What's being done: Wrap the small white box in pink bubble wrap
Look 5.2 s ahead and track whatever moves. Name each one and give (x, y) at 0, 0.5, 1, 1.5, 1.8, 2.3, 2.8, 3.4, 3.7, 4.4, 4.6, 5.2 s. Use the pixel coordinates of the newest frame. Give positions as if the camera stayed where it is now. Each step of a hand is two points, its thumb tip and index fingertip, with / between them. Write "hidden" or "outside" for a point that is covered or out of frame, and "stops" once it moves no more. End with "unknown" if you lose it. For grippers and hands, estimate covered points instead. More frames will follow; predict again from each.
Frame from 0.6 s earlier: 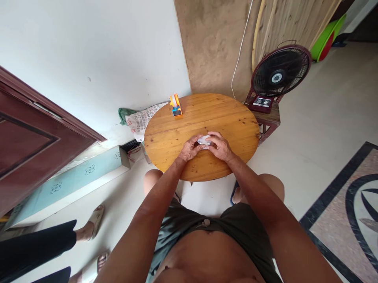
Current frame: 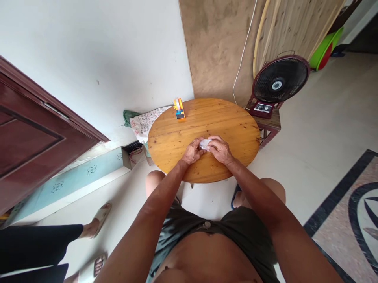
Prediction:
left hand: (206, 150)/(204, 139) (204, 150)/(205, 142) (205, 154)/(204, 143) (207, 155)/(205, 141) (207, 154)/(205, 141) (207, 154)/(204, 143) (203, 148)/(200, 138) (196, 148)/(198, 139) (199, 148)/(200, 141) (198, 146)/(198, 146) (198, 148)/(197, 144) (197, 138)/(197, 139)
right hand: (208, 146)/(208, 147) (207, 142)/(207, 142) (208, 142)/(208, 142) (206, 121)/(207, 122) (204, 123)/(205, 123) (204, 125)/(207, 124) (209, 140)/(210, 134) (216, 141)/(217, 134) (210, 139)/(210, 137) (217, 137)/(219, 137) (218, 136)/(220, 137) (210, 130)/(212, 131)

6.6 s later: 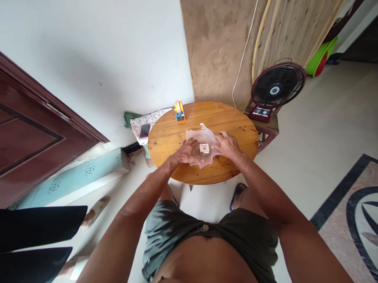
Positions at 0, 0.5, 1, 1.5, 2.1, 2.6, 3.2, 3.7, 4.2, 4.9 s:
right hand: (215, 145)/(215, 136) (221, 144)/(218, 137) (210, 139)/(210, 134) (215, 138)/(217, 134) (211, 143)/(208, 140) (207, 154)/(203, 143) (207, 154)/(203, 143) (207, 153)/(204, 142) (208, 150)/(205, 142) (211, 157)/(210, 143)

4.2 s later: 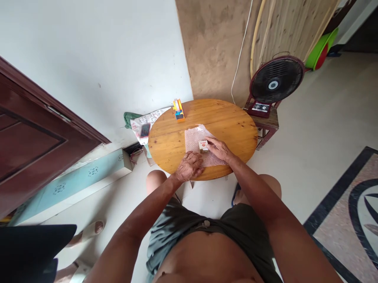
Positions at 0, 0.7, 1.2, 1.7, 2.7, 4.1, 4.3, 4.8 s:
left hand: (203, 168)/(204, 162) (199, 160)/(202, 158) (198, 149)/(199, 149) (201, 144)/(198, 148) (209, 163)/(209, 148) stops
right hand: (207, 146)/(204, 138) (210, 152)/(209, 139) (210, 151)/(210, 148) (211, 143)/(212, 144) (210, 142)/(212, 143) (204, 143)/(204, 143) (205, 143)/(204, 143) (215, 142)/(216, 136)

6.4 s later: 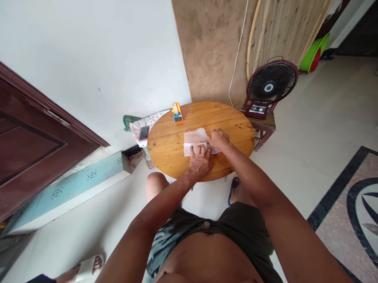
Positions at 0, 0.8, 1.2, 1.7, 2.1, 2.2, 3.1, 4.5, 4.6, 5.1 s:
right hand: (206, 142)/(212, 134) (215, 140)/(216, 143) (210, 147)/(212, 145) (210, 146)/(212, 148) (207, 142)/(209, 144) (206, 141)/(208, 144) (204, 144)/(202, 143) (203, 147)/(201, 145) stops

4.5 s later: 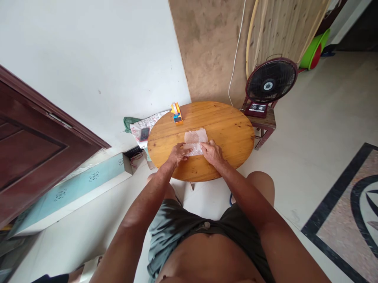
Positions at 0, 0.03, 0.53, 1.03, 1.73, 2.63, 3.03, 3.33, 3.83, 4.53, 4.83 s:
left hand: (193, 148)/(188, 146) (193, 149)/(189, 147) (195, 148)/(191, 151) (194, 145)/(183, 140) (196, 142)/(198, 145) (200, 142)/(201, 146) (198, 145)/(201, 143) (200, 147)/(202, 143) (208, 150)/(204, 146) (198, 147)/(200, 144) (198, 145)/(201, 144)
right hand: (202, 146)/(200, 144) (202, 146)/(200, 144) (202, 146)/(200, 144) (202, 147)/(200, 144) (201, 147)/(200, 144) (202, 148)/(202, 147) (202, 148)/(201, 146) (202, 152)/(200, 145) (212, 154)/(201, 146) (204, 150)/(202, 144) (203, 149)/(202, 145)

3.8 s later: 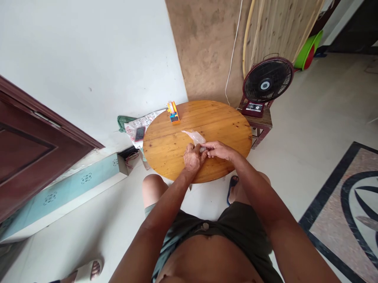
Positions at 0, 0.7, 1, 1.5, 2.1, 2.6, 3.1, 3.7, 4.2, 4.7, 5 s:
pink bubble wrap sheet: (197, 140) (195, 140) (196, 140) (198, 139) (199, 140) (201, 141) (202, 141) (202, 139) (201, 137) (203, 138) (204, 137)
left hand: (206, 151)/(202, 147) (196, 148)/(198, 145) (196, 146)/(198, 145) (200, 150)/(201, 145) stops
right hand: (210, 155)/(199, 146) (202, 151)/(199, 145) (201, 149)/(200, 146) (204, 155)/(199, 149) (208, 142)/(203, 137) (202, 132)/(192, 123) (199, 133)/(197, 132) (210, 125)/(206, 123) (203, 146)/(197, 144) (213, 139)/(206, 133) (209, 135)/(211, 126)

